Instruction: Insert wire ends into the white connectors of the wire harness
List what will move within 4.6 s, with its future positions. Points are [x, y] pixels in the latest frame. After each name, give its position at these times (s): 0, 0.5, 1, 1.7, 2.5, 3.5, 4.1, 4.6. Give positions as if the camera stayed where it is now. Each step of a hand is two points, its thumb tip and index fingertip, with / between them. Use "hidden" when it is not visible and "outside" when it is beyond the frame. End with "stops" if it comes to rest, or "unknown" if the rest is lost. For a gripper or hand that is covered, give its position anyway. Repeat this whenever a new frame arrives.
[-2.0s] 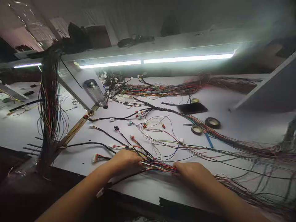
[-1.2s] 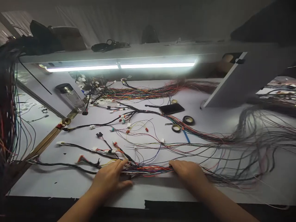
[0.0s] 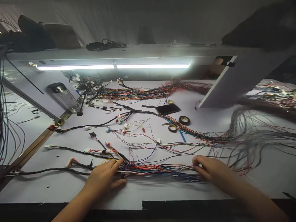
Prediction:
white connector with blue wire: [159, 141] [159, 141] [159, 141] [159, 141] hidden [143, 135] [129, 123] [119, 127]
left hand: [121, 179]/[123, 161] [121, 178]/[125, 170] [118, 176]/[120, 171] [120, 165]/[123, 162] [127, 173]/[131, 162] [121, 151]/[121, 146] [126, 150]/[124, 148] [123, 152]/[122, 146]

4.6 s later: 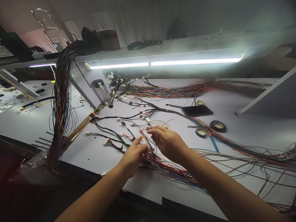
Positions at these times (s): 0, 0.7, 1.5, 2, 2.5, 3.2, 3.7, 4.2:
white connector with blue wire: [148, 120] [152, 115] [157, 122] [160, 118] [162, 125] [164, 135] [165, 130] [172, 130]
left hand: [149, 144]/[147, 138] [142, 139]/[139, 137] [139, 141]/[139, 139] [150, 136]/[151, 139] [149, 143]/[148, 135] [146, 161]/[148, 161] [151, 159]/[152, 153] [144, 145]/[144, 149]
right hand: [154, 136]/[146, 133] [157, 132]/[149, 124] [163, 135]/[158, 130] [162, 134]/[159, 128] [148, 146]/[148, 149] [159, 143]/[160, 147] [157, 144]/[157, 145] [162, 141]/[159, 137]

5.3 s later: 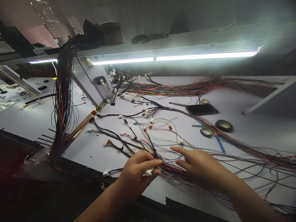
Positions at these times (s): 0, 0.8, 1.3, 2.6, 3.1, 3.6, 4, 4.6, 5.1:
multicolored wire harness: [166, 166] [150, 165] [152, 166] [155, 162] [153, 165] [149, 167] [147, 169] stops
white connector with thin dark wires: [148, 173] [128, 147] [138, 143] [151, 145] [152, 153] [147, 155] [147, 158] stops
left hand: [156, 169]/[161, 161] [129, 142]/[128, 147] [136, 140]/[138, 140] [152, 145]/[152, 140] [151, 156]/[154, 149] [146, 152]/[144, 161] [146, 153]/[146, 161] [148, 159]/[146, 169] [147, 160]/[148, 162]
right hand: [177, 161]/[170, 148] [148, 160]/[150, 163] [145, 149]/[142, 144] [157, 149]/[157, 152] [156, 154]/[156, 157] [153, 157]/[152, 161] [151, 160]/[152, 164] [153, 160]/[152, 162] [152, 159]/[152, 162]

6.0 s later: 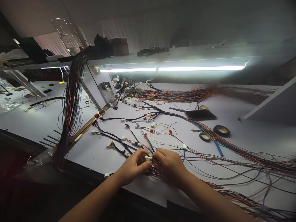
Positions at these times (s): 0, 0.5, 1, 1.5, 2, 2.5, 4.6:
multicolored wire harness: [152, 172] [150, 172] [152, 173] [154, 169] [159, 167] stops
white connector with thin dark wires: [148, 158] [149, 163] [151, 165] [147, 160] [143, 155] [148, 153] hidden
left hand: [150, 160]/[150, 162] [148, 164]/[148, 166] [149, 166]/[151, 167] [141, 161]/[143, 160] [145, 155]/[145, 154] [147, 151]/[147, 153] [153, 150]/[154, 141]
right hand: [155, 160]/[155, 164] [153, 164]/[153, 167] [154, 165]/[155, 170] [158, 165]/[159, 168] [160, 159]/[161, 160] [167, 161]/[163, 159] [170, 202]/[165, 189]

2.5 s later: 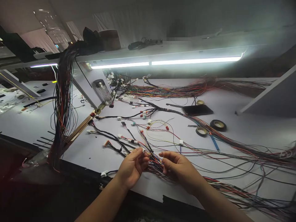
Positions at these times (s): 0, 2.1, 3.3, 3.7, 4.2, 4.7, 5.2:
wide white wired connector: hidden hidden hidden [133, 165] [131, 175] [131, 158] [130, 143]
left hand: [142, 149]/[142, 151] [147, 148]/[149, 138] [118, 149]/[118, 147] [106, 157]/[103, 165] [133, 176]/[137, 174] [126, 153]/[130, 154] [127, 136]/[136, 136]
right hand: [161, 158]/[159, 156] [162, 200]/[158, 187] [154, 146]/[155, 150] [143, 168]/[142, 171] [135, 179]/[131, 176] [151, 147]/[147, 142] [151, 126]/[149, 125]

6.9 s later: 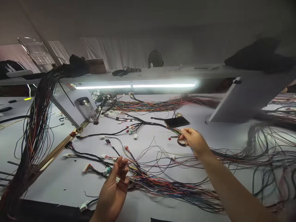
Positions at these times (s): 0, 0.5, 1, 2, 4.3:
teal and white connector with red wires: [108, 171] [117, 192] [117, 167] [131, 164] [127, 174]
left hand: [118, 163]/[121, 158] [129, 182]/[136, 174] [127, 164]/[129, 159] [135, 166]/[132, 155] [132, 175]/[126, 170]
right hand: [180, 130]/[176, 133] [157, 147]/[150, 146] [146, 161]/[143, 165] [147, 166]/[147, 169] [152, 161]/[144, 163]

